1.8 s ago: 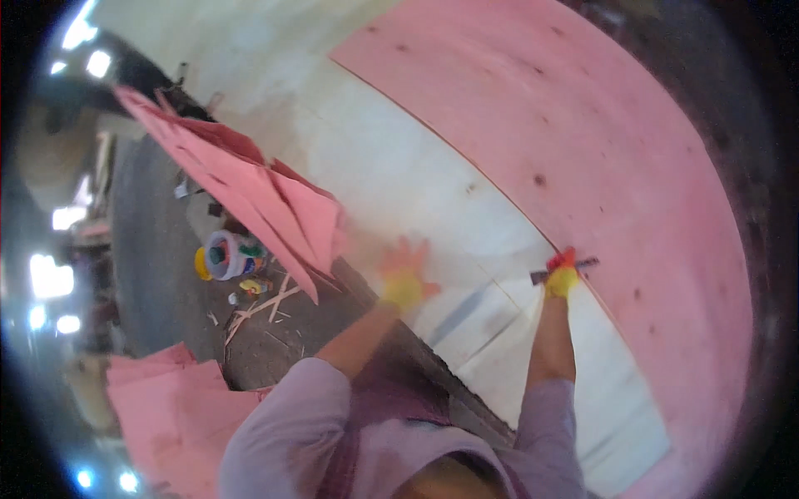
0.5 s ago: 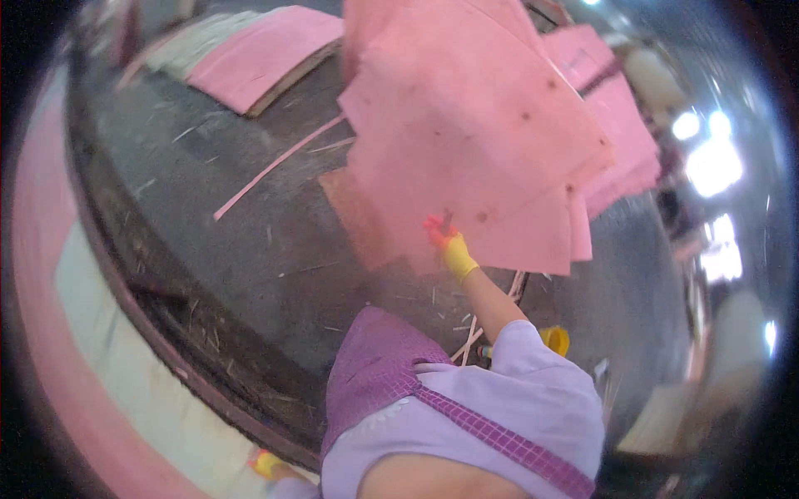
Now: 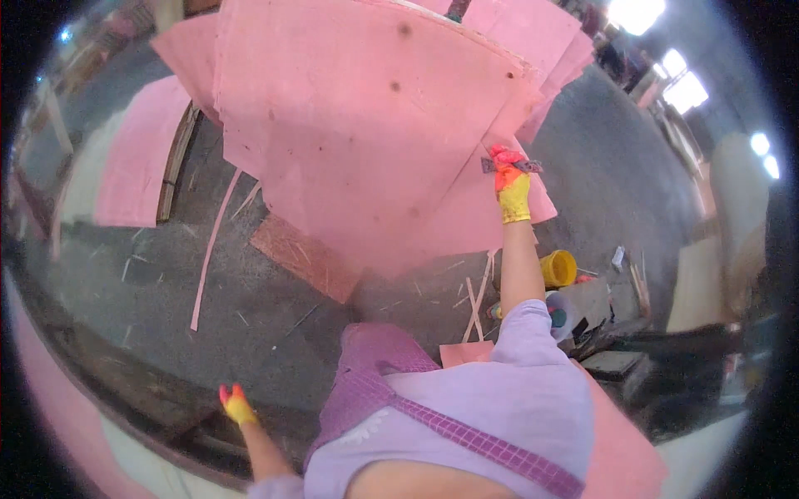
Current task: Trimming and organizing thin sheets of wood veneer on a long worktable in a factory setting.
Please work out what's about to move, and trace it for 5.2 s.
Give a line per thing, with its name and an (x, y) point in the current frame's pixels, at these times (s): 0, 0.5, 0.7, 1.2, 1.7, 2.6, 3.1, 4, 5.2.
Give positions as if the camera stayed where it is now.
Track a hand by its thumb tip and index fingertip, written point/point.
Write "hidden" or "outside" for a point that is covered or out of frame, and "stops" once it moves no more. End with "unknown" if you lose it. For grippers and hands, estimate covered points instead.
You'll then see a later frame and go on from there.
small dark utility knife: (512, 166) (503, 201) (501, 198) (426, 176) (347, 199) hidden hidden hidden hidden
large pink veneer sheet: (368, 137) (354, 119) (350, 114) (325, 125) (311, 139) (215, 213) (164, 231) (207, 445) (188, 443)
left hand: (238, 385)/(226, 382) (455, 170)/(427, 135) (460, 159)/(440, 125) (398, 199)/(392, 201) (314, 229)/(317, 228) (187, 331)/(186, 336) (154, 431)/(138, 426) (289, 450)/(287, 448) (315, 481)/(320, 481)
right hand: (500, 163)/(504, 155) (482, 186)/(487, 186) (480, 187)/(484, 178) (420, 171)/(419, 168) (342, 191)/(340, 181) (258, 275)/(251, 277) (162, 317)/(166, 329) (173, 372)/(177, 352) (126, 383)/(129, 387)

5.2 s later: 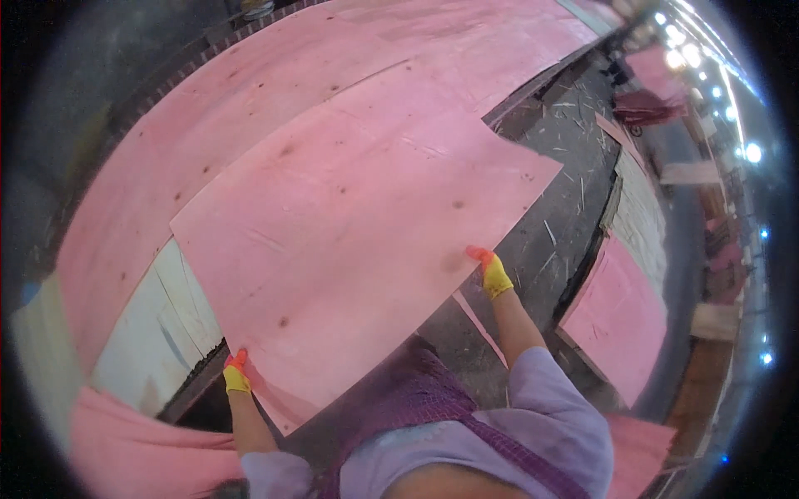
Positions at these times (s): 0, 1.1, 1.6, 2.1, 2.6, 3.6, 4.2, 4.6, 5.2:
small dark utility knife: hidden hidden hidden (506, 257) (504, 258) (269, 278) (264, 306) (337, 222) (360, 195)
large pink veneer sheet: (362, 231) (352, 218) (360, 219) (357, 226) (350, 220) (269, 204) (342, 184) stops
left hand: (243, 350)/(240, 347) (241, 356)/(235, 352) (269, 357)/(263, 353) (268, 356)/(262, 357) (292, 256)/(267, 238) (272, 226)/(272, 225) (258, 222)/(259, 228) (280, 243)/(246, 239) (347, 226)/(325, 204)
right hand: (476, 250)/(468, 245) (481, 233)/(474, 233) (509, 233)/(503, 229) (501, 229)/(492, 231) (505, 237)/(495, 241) (286, 272)/(282, 274) (274, 296)/(272, 296) (350, 209)/(349, 209) (372, 184)/(369, 184)

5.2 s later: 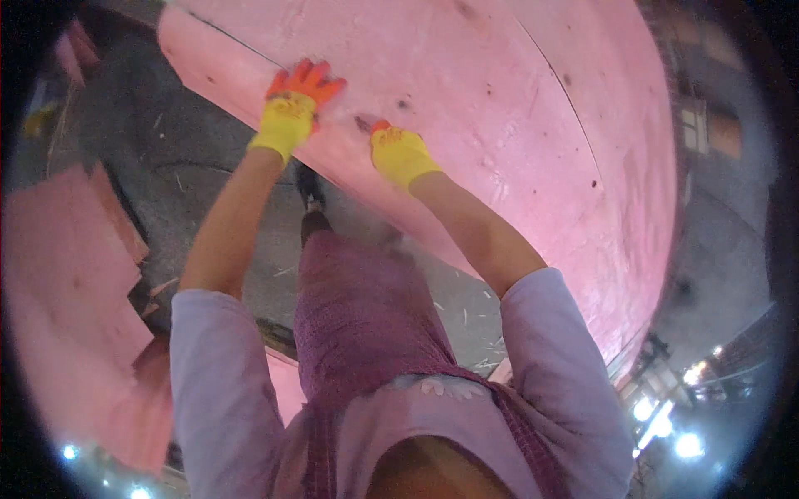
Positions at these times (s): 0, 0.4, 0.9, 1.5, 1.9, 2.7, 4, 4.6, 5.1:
small dark utility knife: (366, 125) (418, 165) (459, 206) (511, 262) (561, 315) hidden (472, 368) (475, 290) (472, 215)
long pink veneer offcut: hidden hidden hidden hidden hidden (368, 179) (453, 310) (478, 123) (466, 144)
left hand: (312, 111)/(343, 76) (378, 173)/(403, 145) (368, 170)/(392, 138) (366, 166)/(390, 136) (380, 168)/(404, 130) (397, 130)/(432, 91) (298, 287)/(360, 262) (504, 25)/(515, 23) (441, 133)/(451, 127)
right hand: (382, 142)/(385, 137) (431, 184)/(432, 180) (473, 227)/(473, 222) (514, 275)/(516, 275) (550, 322)/(553, 318) (397, 231)/(388, 213) (501, 372)/(495, 353) (389, 200)/(417, 169) (450, 226)/(458, 195)

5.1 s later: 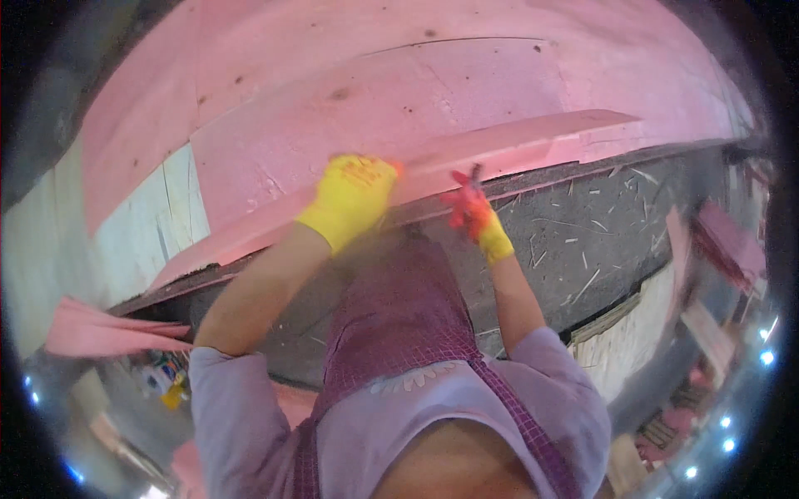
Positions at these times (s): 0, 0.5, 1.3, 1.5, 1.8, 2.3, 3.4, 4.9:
small dark utility knife: (473, 182) (539, 291) (568, 345) (649, 366) hidden hidden (172, 281) (214, 262)
long pink veneer offcut: (399, 175) (413, 293) (433, 372) (376, 395) (207, 348) (50, 234) (132, 256) (148, 236)
left hand: (382, 188)/(385, 177) (434, 324)/(437, 318) (491, 362)/(496, 348) (415, 427)/(412, 423) (266, 487)/outside (66, 333)/(58, 328) (147, 266)/(150, 261) (146, 284)/(148, 283)
right hand: (465, 204)/(457, 181) (534, 283)/(536, 276) (594, 336)/(589, 325) (685, 373)/(706, 327) unknown

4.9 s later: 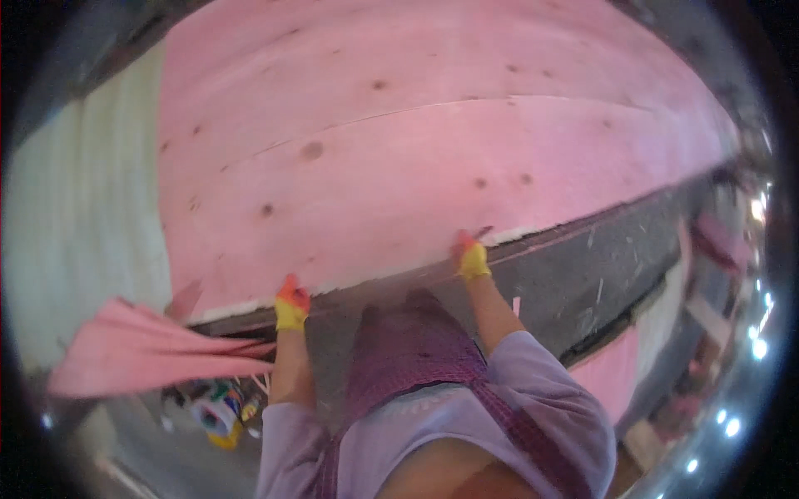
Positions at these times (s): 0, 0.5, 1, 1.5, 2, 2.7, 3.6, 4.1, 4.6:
small dark utility knife: (474, 240) (473, 241) (466, 223) (388, 251) (201, 357) (121, 352) (372, 280) (429, 419) (481, 370)
long pink veneer offcut: (350, 200) (322, 216) (308, 212) stops
narrow pink veneer strip: hidden hidden hidden hidden hidden (124, 392) (292, 355) (288, 360) (358, 343)
left hand: (288, 280)/(289, 279) (303, 281)/(302, 281) (305, 305)/(304, 282) (206, 347)/(184, 343) (122, 360)/(109, 351) (129, 369)/(126, 367) (135, 384)/(124, 380) (299, 348)/(299, 340) (236, 326)/(236, 314)
right hand: (459, 231)/(458, 235) (465, 231)/(465, 234) (461, 239)/(463, 231) (377, 262)/(381, 246) (200, 372)/(201, 357) (126, 361)/(125, 352) (348, 273)/(350, 265) (419, 423)/(428, 379) (477, 366)/(468, 359)

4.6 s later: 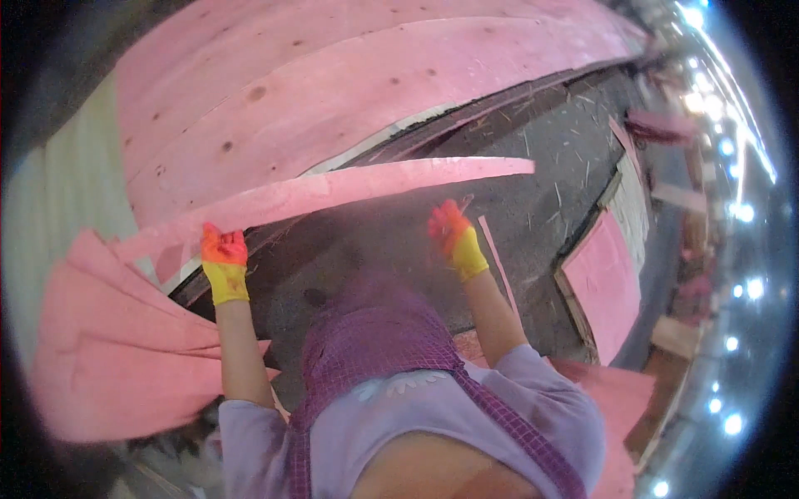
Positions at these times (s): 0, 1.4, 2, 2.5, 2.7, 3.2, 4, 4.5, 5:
small dark utility knife: (459, 210) hidden (393, 157) (390, 154) (396, 148) (392, 145) (422, 352) (400, 403) outside
narrow pink veneer strip: (325, 190) (357, 160) (351, 168) (307, 201) (286, 197) (286, 197) (286, 197) hidden hidden
left hand: (208, 229)/(208, 221) (229, 262)/(217, 267) (226, 265)/(213, 270) (237, 276)/(240, 282) (242, 259)/(214, 271) (217, 260)/(199, 270) (224, 246)/(221, 247) (227, 206)/(221, 209) (348, 235)/(343, 246)
right hand: (452, 204)/(442, 207) (384, 155)/(382, 160) (377, 163)/(380, 165) (382, 157)/(384, 164) (381, 148)/(402, 160) (386, 151)/(399, 154) (414, 356)/(415, 359) (391, 401)/(391, 400) outside

